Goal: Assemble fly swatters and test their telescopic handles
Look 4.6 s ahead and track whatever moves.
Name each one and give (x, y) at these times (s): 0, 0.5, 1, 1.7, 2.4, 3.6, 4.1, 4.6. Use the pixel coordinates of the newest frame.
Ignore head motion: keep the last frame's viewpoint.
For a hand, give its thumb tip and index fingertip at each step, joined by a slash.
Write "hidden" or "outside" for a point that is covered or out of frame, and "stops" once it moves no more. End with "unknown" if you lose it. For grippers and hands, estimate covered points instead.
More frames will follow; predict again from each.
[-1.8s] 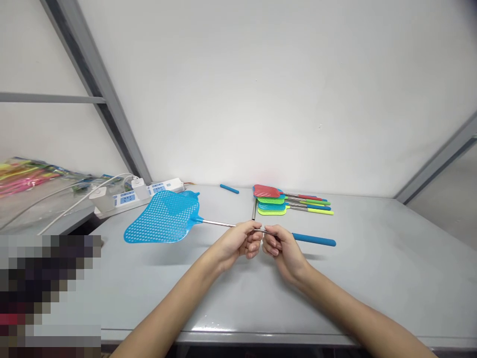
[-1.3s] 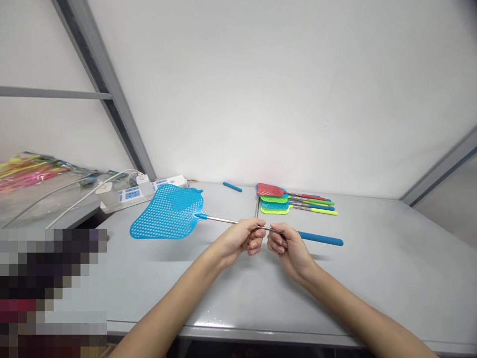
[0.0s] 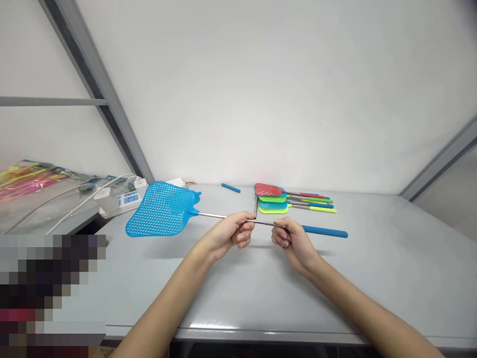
left hand: (255, 215)/(243, 228) (250, 213)/(239, 226) (249, 211)/(238, 226) (266, 217)/(259, 240) (271, 221)/(265, 244) (270, 219)/(264, 241) (268, 222)/(263, 242) (264, 221)/(260, 240)
right hand: (277, 221)/(290, 236) (279, 220)/(292, 233) (279, 220)/(291, 238) (279, 219)/(282, 244) (275, 222)/(278, 247) (276, 220)/(277, 246) (272, 223)/(275, 246) (272, 223)/(271, 248)

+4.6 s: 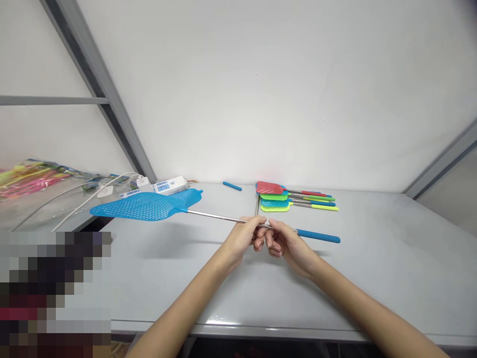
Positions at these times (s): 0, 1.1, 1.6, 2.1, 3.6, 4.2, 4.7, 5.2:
blue fly swatter with telescopic metal handle: (220, 217) (221, 221) (221, 216) (218, 213) (228, 220) (219, 226) (210, 223) (209, 226)
left hand: (266, 219)/(262, 238) (262, 215)/(251, 229) (256, 213)/(244, 224) (251, 209)/(239, 221) (281, 227)/(268, 238) (282, 230)/(271, 244) stops
right hand: (273, 221)/(272, 246) (279, 217)/(296, 231) (286, 212)/(303, 225) (294, 208)/(310, 223) (286, 225)/(289, 248) (285, 228)/(290, 252) (284, 227)/(288, 249) (285, 225)/(290, 247)

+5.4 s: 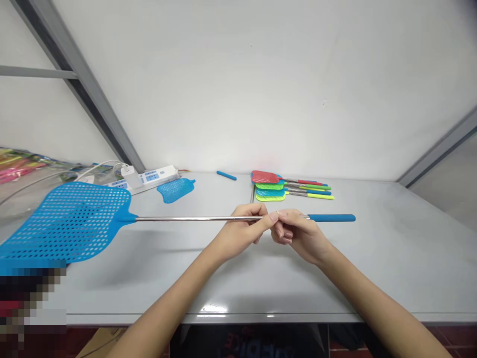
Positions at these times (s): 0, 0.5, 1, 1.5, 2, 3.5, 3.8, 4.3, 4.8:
blue fly swatter with telescopic metal handle: (198, 219) (199, 217) (198, 211) (199, 210) (199, 209) (203, 204) (205, 202) (209, 193) (196, 209)
left hand: (275, 218)/(266, 232) (268, 208)/(259, 230) (261, 204)/(250, 222) (257, 204)/(246, 220) (256, 202)/(244, 217) (246, 198)/(231, 211) (245, 197)/(231, 210) (245, 192)/(238, 211) (260, 211)/(256, 230)
right hand: (279, 213)/(285, 236) (279, 212)/(291, 231) (280, 207)/(295, 223) (284, 204)/(300, 220) (289, 203)/(307, 218) (300, 196)/(317, 212) (297, 197)/(313, 212) (287, 198)/(294, 217) (270, 211)/(271, 234)

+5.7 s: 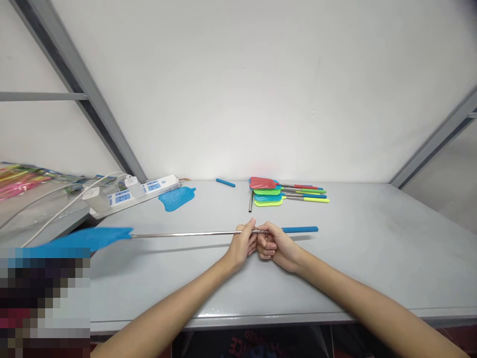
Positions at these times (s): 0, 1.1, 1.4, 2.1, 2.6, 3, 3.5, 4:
blue fly swatter with telescopic metal handle: (192, 234) (198, 213) (205, 212) (204, 210) (202, 209) (196, 208) (191, 210) (183, 215)
left hand: (256, 221)/(254, 242) (260, 211)/(252, 223) (256, 210)/(244, 221) (254, 211)/(241, 218) (249, 209)/(235, 217) (241, 205)/(227, 215) (248, 208)/(239, 224) (252, 214)/(242, 232)
right hand: (261, 227)/(267, 244) (262, 214)/(269, 225) (259, 214)/(266, 224) (260, 214)/(266, 225) (262, 212)/(270, 222) (274, 209)/(283, 220) (273, 206)/(273, 229) (270, 214)/(276, 242)

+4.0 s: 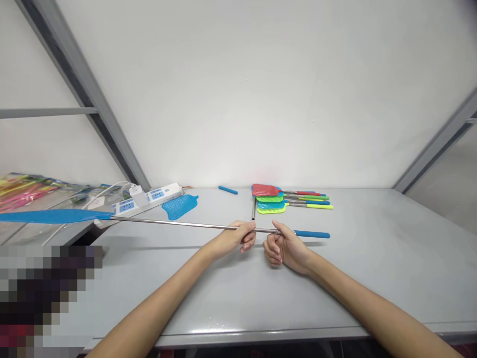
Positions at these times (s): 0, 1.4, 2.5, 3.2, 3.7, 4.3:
blue fly swatter with telescopic metal handle: (188, 225) (194, 229) (191, 223) (186, 229) (181, 238) (179, 238)
left hand: (257, 223)/(247, 242) (257, 219)/(250, 241) (257, 221)/(248, 237) (262, 227)/(251, 243) (265, 228)/(262, 253) (265, 230)/(269, 255)
right hand: (275, 222)/(282, 251) (273, 222)/(285, 241) (276, 219)/(286, 239) (277, 221)/(283, 242) (271, 227)/(275, 249) (270, 228)/(276, 249)

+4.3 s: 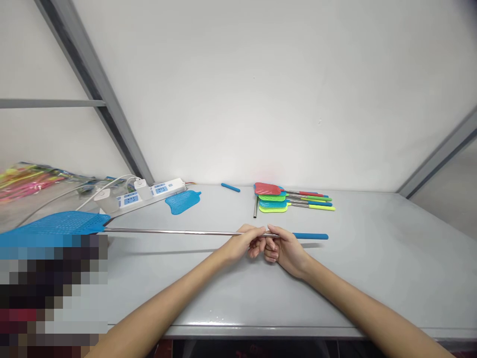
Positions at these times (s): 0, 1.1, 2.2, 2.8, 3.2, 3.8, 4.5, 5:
blue fly swatter with telescopic metal handle: (181, 232) (179, 232) (182, 217) (183, 215) (184, 216) (189, 214) (190, 212) (195, 212)
left hand: (266, 228)/(270, 253) (266, 226)/(264, 250) (266, 218)/(266, 233) (265, 218)/(262, 231) (263, 217)/(259, 229) (261, 215)/(252, 229) (254, 214)/(245, 226) (252, 208)/(245, 225)
right hand: (271, 226)/(276, 247) (269, 227)/(276, 246) (275, 220)/(288, 231) (278, 219)/(292, 229) (280, 219)/(293, 228) (281, 218)/(296, 227) (283, 217)/(297, 225) (284, 217)/(298, 223)

